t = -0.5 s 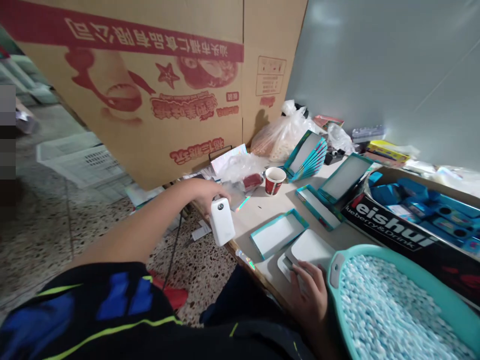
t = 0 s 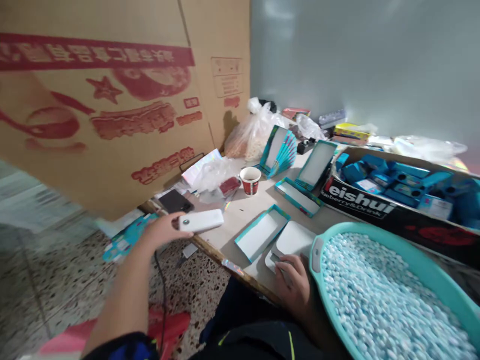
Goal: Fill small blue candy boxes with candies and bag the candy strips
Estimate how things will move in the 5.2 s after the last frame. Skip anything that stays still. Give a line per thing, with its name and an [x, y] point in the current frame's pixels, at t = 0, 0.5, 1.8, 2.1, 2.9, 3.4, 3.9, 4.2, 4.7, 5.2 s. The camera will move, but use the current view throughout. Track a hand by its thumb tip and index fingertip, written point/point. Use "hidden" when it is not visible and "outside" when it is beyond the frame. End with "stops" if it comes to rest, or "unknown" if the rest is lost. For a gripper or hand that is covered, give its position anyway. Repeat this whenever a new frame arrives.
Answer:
white power bank: [201, 220] [221, 213] stops
small blue candy box: hidden hidden hidden hidden hidden hidden hidden [382, 174] [386, 233] [370, 223]
right hand: [279, 270]/[273, 268] [277, 270]/[275, 258] [292, 282]/[282, 259] [373, 296]/[374, 268] [356, 293]/[367, 279] [362, 295]/[367, 282] [359, 302]/[370, 273] [377, 282]/[382, 272] [388, 253]/[382, 244] [354, 277]/[367, 267]

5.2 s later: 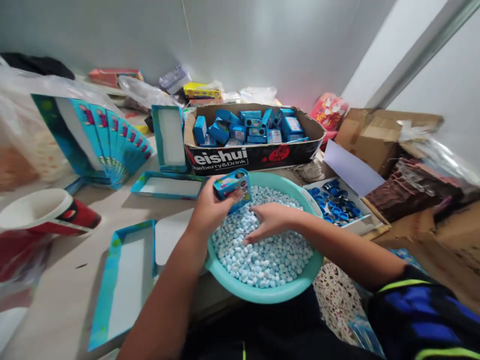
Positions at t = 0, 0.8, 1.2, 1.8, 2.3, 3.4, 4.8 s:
small blue candy box: [233, 189] [242, 192] [241, 192] [246, 199] [261, 209] [255, 204] [243, 204]
handful of blue and white candies: hidden hidden [266, 210] [264, 177] [266, 190] [263, 188] hidden
left hand: [243, 191]/[231, 179] [251, 201]/[243, 187] [252, 199]/[240, 183] [253, 211]/[247, 193] [261, 224]/[256, 204] [255, 215]/[250, 196] [252, 208]/[249, 191]
right hand: [245, 244]/[255, 221] [246, 241]/[246, 222] [255, 223]/[254, 212] [256, 166]/[261, 162] [264, 183]/[265, 180] [261, 173]/[265, 175] [246, 185]/[251, 200]

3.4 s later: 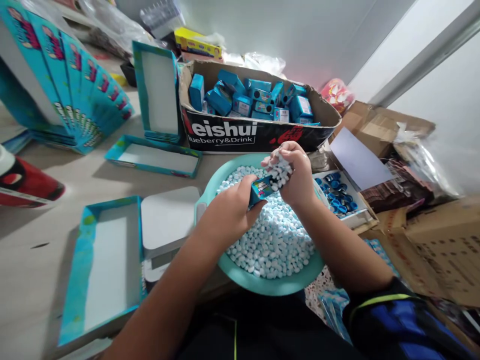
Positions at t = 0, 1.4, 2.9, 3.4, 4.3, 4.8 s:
small blue candy box: [263, 189] [249, 187] [253, 183] [252, 195] [254, 184] [253, 184]
white and silver foil sheet: [358, 160] [358, 160] hidden outside hidden hidden
left hand: [262, 200]/[257, 178] [261, 192]/[256, 173] [256, 194]/[252, 177] [254, 212]/[251, 185] [255, 195]/[252, 176] [259, 195]/[253, 175]
right hand: [280, 152]/[282, 156] [272, 163]/[270, 183] unknown

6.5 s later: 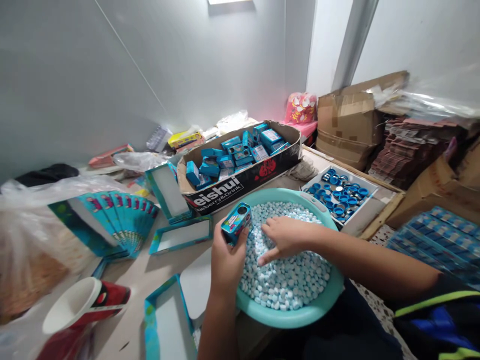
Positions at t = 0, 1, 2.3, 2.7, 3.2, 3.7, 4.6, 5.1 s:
small blue candy box: [235, 222] [247, 226] [258, 230] [253, 225] [252, 226] [247, 224] [197, 289] [196, 292]
handful of blue and white candies: hidden [268, 211] [262, 216] [258, 212] hidden hidden hidden hidden
left hand: [247, 226]/[233, 217] [253, 232]/[245, 217] [262, 238]/[256, 220] [259, 235]/[251, 218] [258, 235]/[248, 218] [253, 233]/[242, 216] [203, 289]/[185, 257] [149, 276]/[157, 267]
right hand: [260, 266]/[265, 238] [254, 212]/[257, 214] [260, 198]/[261, 205] [258, 200]/[260, 208] [252, 204]/[252, 210] [248, 205]/[239, 201] [251, 257]/[246, 248] [254, 239]/[251, 241]

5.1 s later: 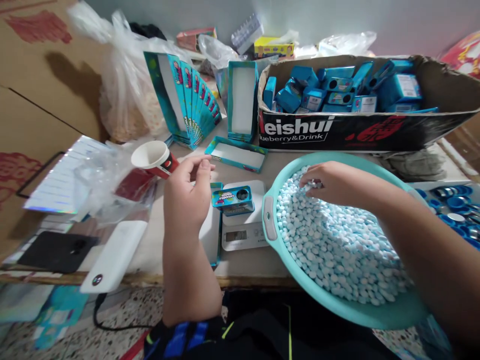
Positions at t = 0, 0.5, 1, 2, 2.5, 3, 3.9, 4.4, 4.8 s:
left hand: [206, 160]/[212, 158] [206, 162]/[206, 156] [323, 251]/[319, 253] [341, 249]/[333, 246] [354, 271]/[343, 253] [343, 268]/[344, 262] [350, 266]/[354, 260] [352, 271]/[352, 261] [352, 262]/[353, 258]

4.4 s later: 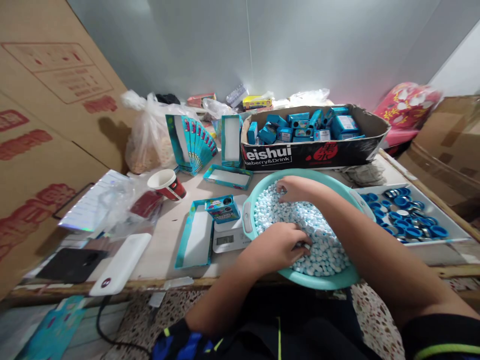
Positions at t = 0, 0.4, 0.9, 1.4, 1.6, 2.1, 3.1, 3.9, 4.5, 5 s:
left hand: [309, 254]/[312, 248] [307, 245]/[311, 244] [229, 198]/[232, 193] [229, 199]/[226, 192] [228, 195]/[224, 185] [315, 258]/[306, 239] [298, 235]/[297, 237] [228, 201]/[228, 203] [314, 250]/[306, 239] [310, 244]/[308, 248]

